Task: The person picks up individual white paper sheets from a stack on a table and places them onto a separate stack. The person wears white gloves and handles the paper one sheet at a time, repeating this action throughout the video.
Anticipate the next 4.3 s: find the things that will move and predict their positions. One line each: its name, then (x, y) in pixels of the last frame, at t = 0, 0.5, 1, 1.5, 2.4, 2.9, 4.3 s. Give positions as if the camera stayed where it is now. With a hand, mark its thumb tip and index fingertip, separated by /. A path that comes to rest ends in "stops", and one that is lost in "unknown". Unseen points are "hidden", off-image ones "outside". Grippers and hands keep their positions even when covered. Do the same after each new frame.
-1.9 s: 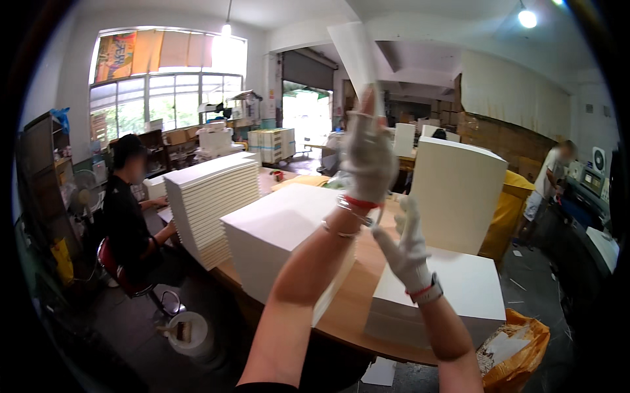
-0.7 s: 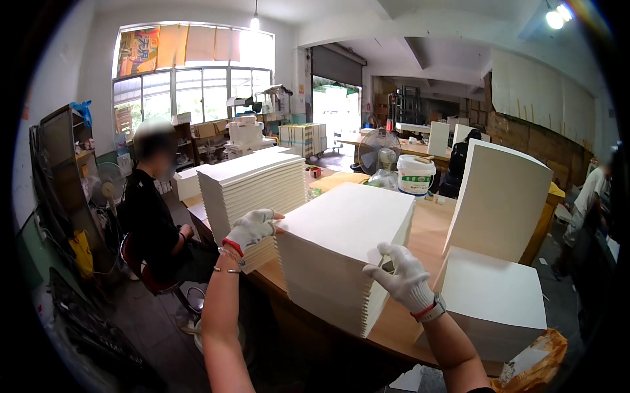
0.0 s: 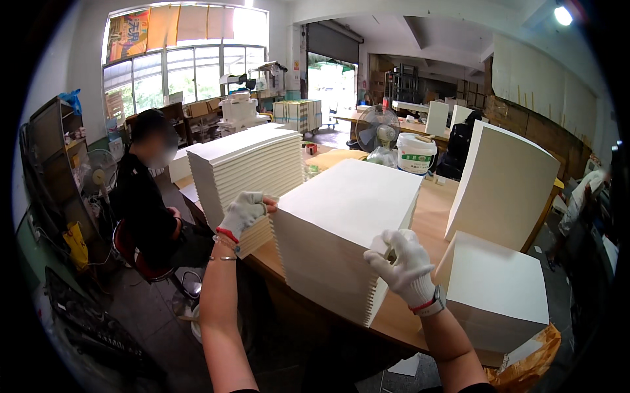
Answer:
left hand: (267, 206)/(275, 203) (267, 206)/(269, 204) (289, 214)/(290, 199) (507, 311)/(512, 306) (512, 318)/(516, 302) (515, 318)/(524, 307) (513, 315)/(529, 303)
right hand: (369, 255)/(386, 240) (365, 257)/(383, 239) (514, 305)/(514, 302) (543, 313)/(541, 321) (546, 300)/(551, 293) (546, 301)/(554, 290) (552, 294)/(547, 301)

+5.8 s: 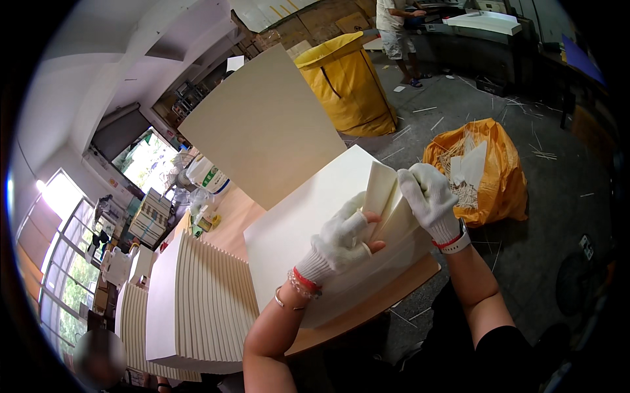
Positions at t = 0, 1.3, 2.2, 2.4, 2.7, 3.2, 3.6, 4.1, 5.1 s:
left hand: (373, 242)/(379, 218) (376, 244)/(377, 218) (390, 206)/(385, 194) (388, 210)/(382, 201) (394, 206)/(382, 207) (396, 199)/(386, 204) (394, 202)/(383, 204) (394, 200)/(381, 205) (390, 205)/(382, 204)
right hand: (404, 189)/(399, 170) (410, 183)/(401, 173) (412, 195)/(407, 180) (402, 196)/(400, 186) (396, 200)/(397, 193) (402, 189)/(404, 185) (399, 196)/(402, 191) (400, 194)/(398, 189) (401, 193)/(400, 186)

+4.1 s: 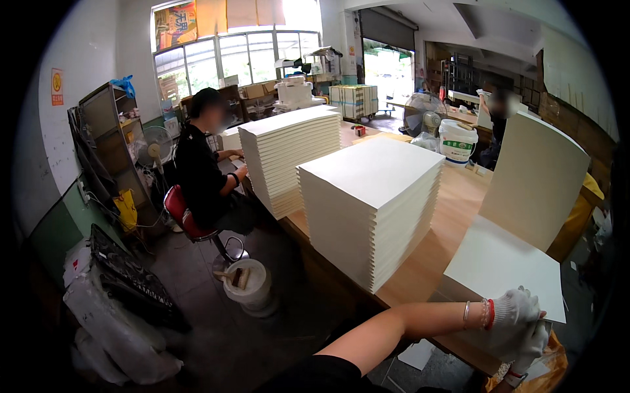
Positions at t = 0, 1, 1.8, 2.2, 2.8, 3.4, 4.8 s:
bundle of white paper sheets: (506, 267) (504, 266) (505, 169) (456, 159) (526, 72) (385, 166) (382, 171)
left hand: (536, 315)/(526, 308) (532, 314)/(529, 309) (496, 184)/(499, 144) (451, 128)/(443, 105) (527, 119)/(544, 77) (334, 142)/(337, 136) (303, 183)/(315, 170)
right hand: (537, 317)/(537, 313) (537, 317)/(539, 313) (445, 289)/(455, 279) (430, 287)/(443, 274) (476, 184)/(470, 166) (399, 176)/(407, 173) (371, 216)/(384, 205)

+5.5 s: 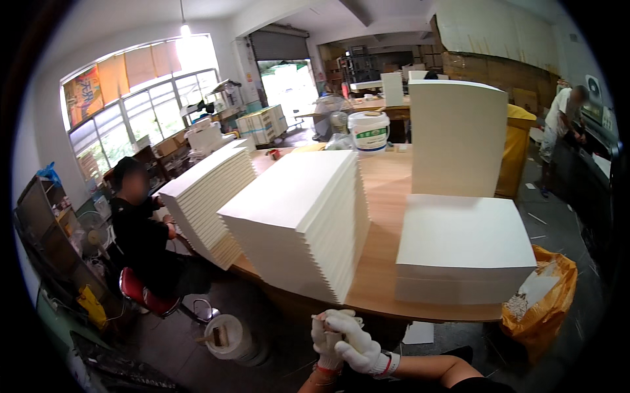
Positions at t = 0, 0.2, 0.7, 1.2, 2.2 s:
white work glove: (356, 346) (363, 361) (310, 339) (459, 299) (488, 230)
left hand: (330, 323)/(334, 311) (288, 319)/(313, 328) (270, 313)/(282, 316) (457, 351)/(462, 312) (373, 374)/(374, 368)
right hand: (338, 344)/(327, 320) (345, 375)/(326, 352) (418, 356)/(398, 347) (470, 297)/(470, 278) (482, 196)/(483, 182)

